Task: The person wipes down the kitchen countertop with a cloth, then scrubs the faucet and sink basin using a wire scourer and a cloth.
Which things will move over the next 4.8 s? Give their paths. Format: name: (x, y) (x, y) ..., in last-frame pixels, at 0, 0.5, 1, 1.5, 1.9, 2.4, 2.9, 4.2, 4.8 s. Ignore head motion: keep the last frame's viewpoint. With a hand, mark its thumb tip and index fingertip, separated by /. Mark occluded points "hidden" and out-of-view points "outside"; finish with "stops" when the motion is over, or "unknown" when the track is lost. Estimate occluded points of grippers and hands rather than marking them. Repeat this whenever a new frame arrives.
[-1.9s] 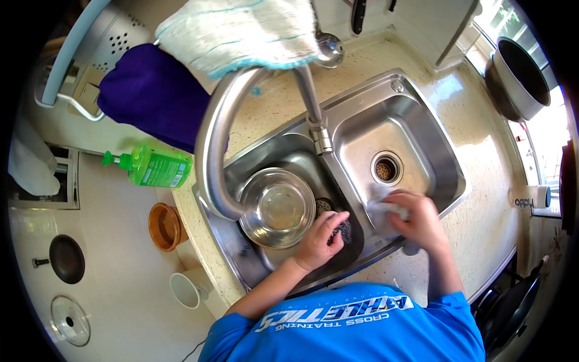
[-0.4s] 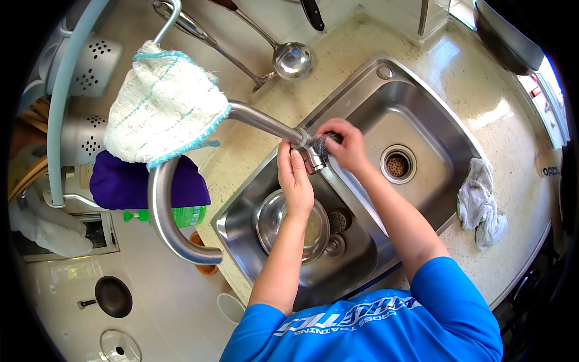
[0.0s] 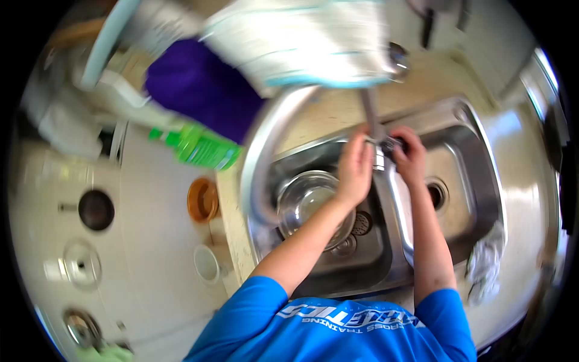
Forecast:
steel wire scourer: (392, 145) (401, 149) (400, 147) (400, 174) (399, 198) (396, 231) (374, 271) (241, 224) (245, 225)
light grey dishcloth with green trim: (486, 262) (486, 262) (486, 262) (486, 262) (486, 262) (486, 262) (488, 261) (404, 176) (453, 111)
left hand: (368, 147)/(365, 131) (381, 150)/(371, 131) (375, 149)/(369, 128) (365, 153)/(365, 141) (362, 152)/(362, 127) (379, 245)/(376, 215) (368, 282)/(374, 267) (249, 235)/(229, 224) (252, 231)/(236, 219)
right hand: (395, 146)/(394, 135) (402, 133)/(403, 120) (400, 126)/(405, 112) (402, 126)/(406, 115) (394, 139)/(394, 132) (396, 235)/(399, 224) (476, 266)/(493, 253) (402, 172)/(408, 160) (450, 119)/(452, 112)

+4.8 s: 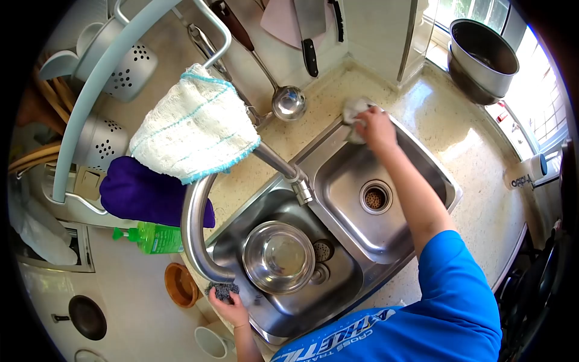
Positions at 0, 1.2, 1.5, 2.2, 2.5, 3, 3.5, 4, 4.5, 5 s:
steel wire scourer: (223, 291) (226, 291) (225, 288) (226, 290) (226, 287) (332, 215) (370, 227) stops
light grey dishcloth with green trim: (358, 118) (394, 120) (374, 109) (418, 149) (370, 107) (441, 181) (306, 151) (311, 152) (330, 134) (331, 102)
left hand: (230, 294)/(213, 288) (229, 293)/(211, 287) (228, 293)/(210, 287) (229, 293)/(212, 286) (229, 294)/(211, 288) (335, 232)/(334, 213) (372, 235)/(371, 220) stops
right hand: (359, 126)/(358, 119) (391, 122)/(400, 116) (370, 107)/(377, 99) (415, 148)/(422, 137) (366, 105)/(374, 97) (442, 174)/(446, 163) (311, 158)/(301, 149) (295, 170)/(284, 163) (322, 145)/(313, 134) (330, 101)/(327, 92)

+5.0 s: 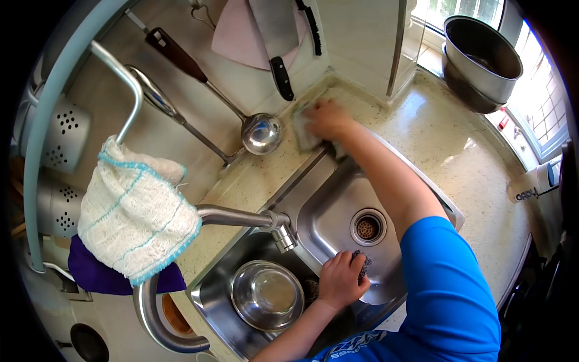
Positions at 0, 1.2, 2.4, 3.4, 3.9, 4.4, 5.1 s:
light grey dishcloth with green trim: (312, 127) (395, 151) (469, 253) (432, 269) (437, 267) (454, 149) (435, 27)
right hand: (311, 126)/(308, 115) (398, 160)/(397, 155) (476, 238)/(480, 226) (425, 264)/(427, 249) (436, 262)/(442, 247) (443, 143)/(458, 125) (434, 12)/(441, 7)

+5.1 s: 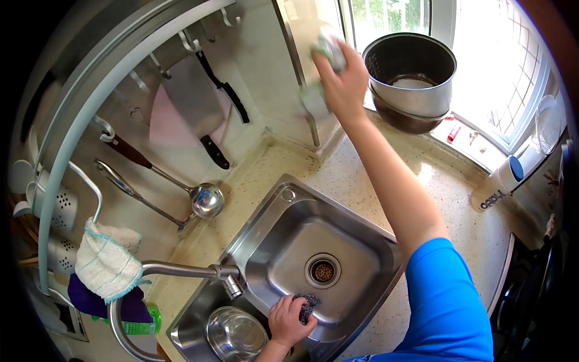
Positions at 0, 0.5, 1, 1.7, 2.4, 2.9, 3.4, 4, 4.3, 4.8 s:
light grey dishcloth with green trim: (324, 71) (338, 117) (333, 156) (275, 89) (274, 151) (299, 182) (294, 185) (321, 209) (329, 227) (357, 203)
right hand: (316, 56)/(330, 44) (339, 99)/(345, 95) (330, 148)/(337, 141) (277, 106)/(268, 97) (263, 167)/(263, 158) (302, 192)/(301, 184) (296, 197)/(292, 186) (308, 222)/(306, 216) (328, 221)/(320, 214) (347, 191)/(352, 183)

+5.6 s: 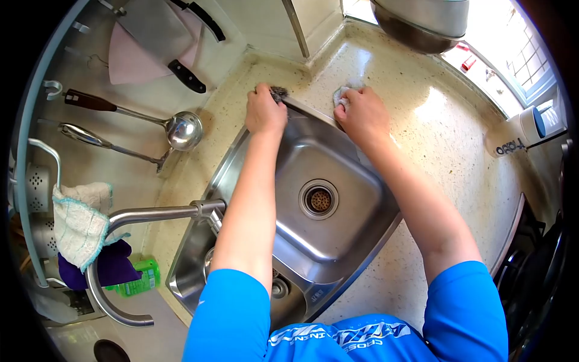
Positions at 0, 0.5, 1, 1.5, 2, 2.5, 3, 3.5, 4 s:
steel wire scourer: (277, 94) (270, 214) (296, 255) (294, 300) (258, 340) outside outside (242, 360) (293, 314)
light grey dishcloth with green trim: (345, 100) (342, 99) (241, 156) (242, 222) (303, 284) (321, 284) (301, 310) (310, 297) (335, 253)
left hand: (280, 104)/(266, 90) (278, 219)/(265, 206) (300, 263)/(290, 254) (301, 305)/(286, 302) (267, 343)/(250, 342) outside outside outside/(234, 359) (297, 320)/(288, 306)
right hand: (342, 108)/(346, 99) (339, 105)/(345, 98) (239, 160)/(231, 151) (257, 235)/(239, 231) (317, 299)/(304, 302) (332, 292)/(325, 295) (306, 321)/(302, 319) (325, 310)/(314, 306) (338, 264)/(329, 257)

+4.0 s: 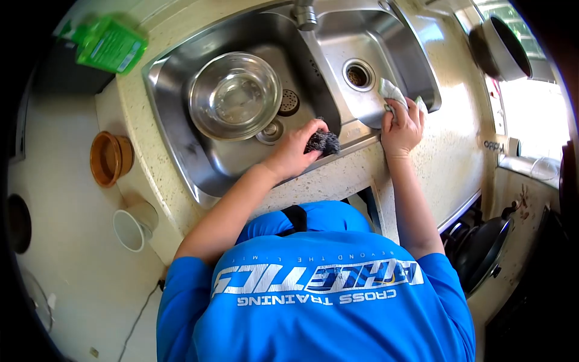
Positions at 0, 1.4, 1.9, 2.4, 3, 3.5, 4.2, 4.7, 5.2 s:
steel wire scourer: (322, 143) (329, 144) (352, 130) (339, 142) (320, 148) (343, 142) (324, 114) (342, 118) (357, 122)
left hand: (320, 153)/(326, 129) (328, 147)/(326, 144) (348, 138)/(345, 135) (339, 142)/(344, 136) (322, 151)/(325, 145) (339, 139)/(344, 137) (335, 118)/(332, 111) (372, 119)/(377, 119) (355, 121)/(362, 117)

